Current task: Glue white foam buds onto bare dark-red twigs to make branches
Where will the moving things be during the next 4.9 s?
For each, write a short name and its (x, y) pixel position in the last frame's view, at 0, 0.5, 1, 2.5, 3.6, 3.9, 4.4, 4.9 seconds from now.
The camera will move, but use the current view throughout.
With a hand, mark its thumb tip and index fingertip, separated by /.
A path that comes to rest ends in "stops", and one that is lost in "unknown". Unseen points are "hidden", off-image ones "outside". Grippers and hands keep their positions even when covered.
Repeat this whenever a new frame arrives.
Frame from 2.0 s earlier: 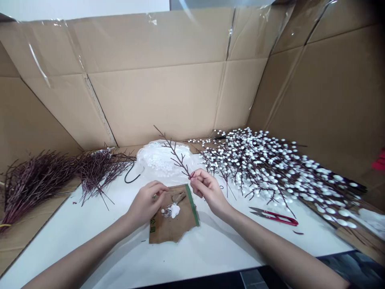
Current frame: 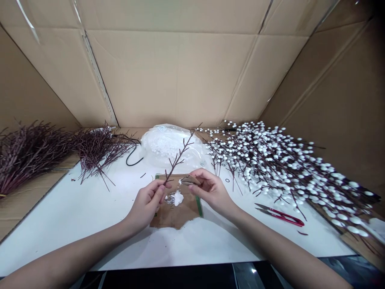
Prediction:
bare dark-red twig: (180, 157) (181, 160) (180, 159) (182, 164) (185, 167) (181, 163) (183, 163) (181, 160)
small cardboard glue applicator: (189, 181) (186, 183) (187, 182) (189, 179) (191, 178) (196, 173) (198, 172) (201, 170)
left hand: (165, 185)/(170, 187) (165, 187)/(172, 189) (166, 187)/(170, 191) (169, 187)/(166, 194) (169, 190)/(167, 195) (168, 187)/(166, 193) stops
right hand: (189, 185)/(190, 180) (186, 187)/(185, 182) (187, 186)/(187, 182) (188, 184)/(189, 181) (189, 184)/(191, 183) (195, 178)/(197, 178) (196, 176)/(198, 177) (198, 173)/(202, 175)

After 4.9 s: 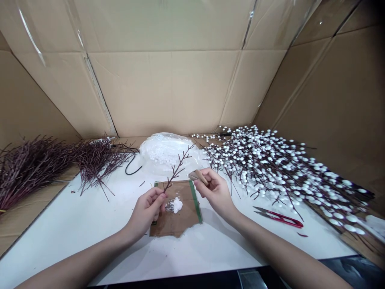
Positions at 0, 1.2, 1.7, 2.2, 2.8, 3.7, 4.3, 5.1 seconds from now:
small cardboard glue applicator: (197, 176) (195, 176) (196, 175) (195, 176) (198, 173) (205, 170) (198, 176) (203, 173)
right hand: (195, 179)/(198, 181) (193, 181)/(193, 179) (193, 180)/(194, 178) (193, 180)/(193, 178) (196, 178)/(195, 176) (201, 173)/(203, 173) (196, 180)/(198, 178) (200, 177)/(202, 175)

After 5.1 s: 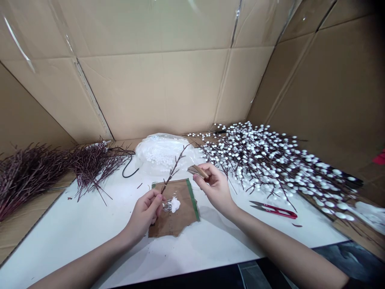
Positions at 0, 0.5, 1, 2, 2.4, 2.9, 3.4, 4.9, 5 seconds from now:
small cardboard glue applicator: (197, 171) (199, 170) (197, 172) (200, 170) (199, 171) (198, 172) (193, 179) stops
right hand: (195, 175)/(197, 174) (197, 173)/(200, 174) (195, 175)/(199, 176) (198, 173)/(203, 178) (197, 175)/(202, 179) (197, 175)/(203, 180) (192, 184)/(198, 187) stops

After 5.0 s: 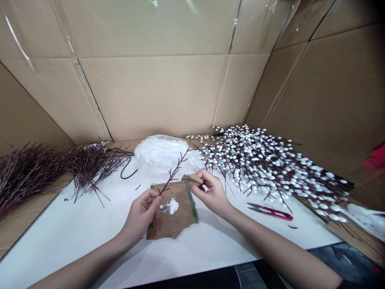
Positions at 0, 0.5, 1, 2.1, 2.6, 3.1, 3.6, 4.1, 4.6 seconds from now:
small cardboard glue applicator: (192, 178) (198, 167) (191, 177) (203, 168) stops
right hand: (190, 183)/(197, 186) (196, 173)/(201, 177) (188, 182)/(196, 184) (199, 171)/(203, 171) (203, 172)/(209, 177) (200, 172)/(208, 178) (202, 170)/(210, 176) stops

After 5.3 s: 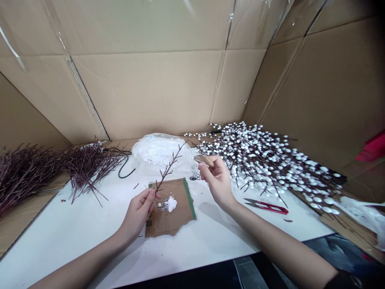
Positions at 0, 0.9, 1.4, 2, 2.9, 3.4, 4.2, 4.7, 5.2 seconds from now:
bare dark-red twig: (170, 165) (176, 170) (176, 171) (173, 169) (176, 171) (172, 167) (163, 161) (164, 163) (166, 163)
small cardboard glue applicator: (203, 160) (204, 163) (202, 164) (206, 161) (203, 165) (202, 166) (184, 184) (180, 194) (193, 173)
right hand: (201, 164)/(207, 167) (201, 165)/(209, 171) (199, 166)/(207, 172) (202, 164)/(209, 170) (200, 166)/(205, 171) (200, 167)/(204, 172) (185, 189)/(189, 190) (185, 199)/(187, 200) (192, 178)/(197, 180)

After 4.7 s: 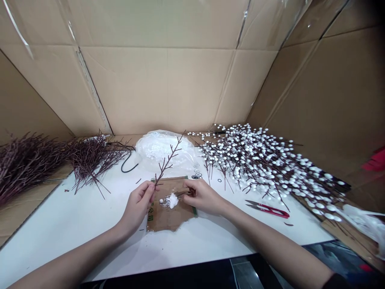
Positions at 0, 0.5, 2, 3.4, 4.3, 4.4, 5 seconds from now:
bare dark-red twig: (168, 160) (170, 160) (182, 174) (181, 170) (182, 169) (181, 170) (177, 167)
small cardboard glue applicator: (183, 191) (198, 171) (218, 162) (219, 159) (217, 159) (216, 159) (209, 159)
left hand: (155, 184)/(159, 192) (156, 185)/(158, 192) (159, 193)/(157, 197) (159, 191)/(157, 197) (159, 192)/(158, 197) (159, 192)/(158, 198) (159, 189)/(157, 196)
right hand: (188, 197)/(190, 197) (196, 176)/(201, 178) (215, 163)/(221, 168) (216, 162)/(222, 167) (213, 161)/(220, 167) (212, 161)/(219, 167) (206, 162)/(212, 166)

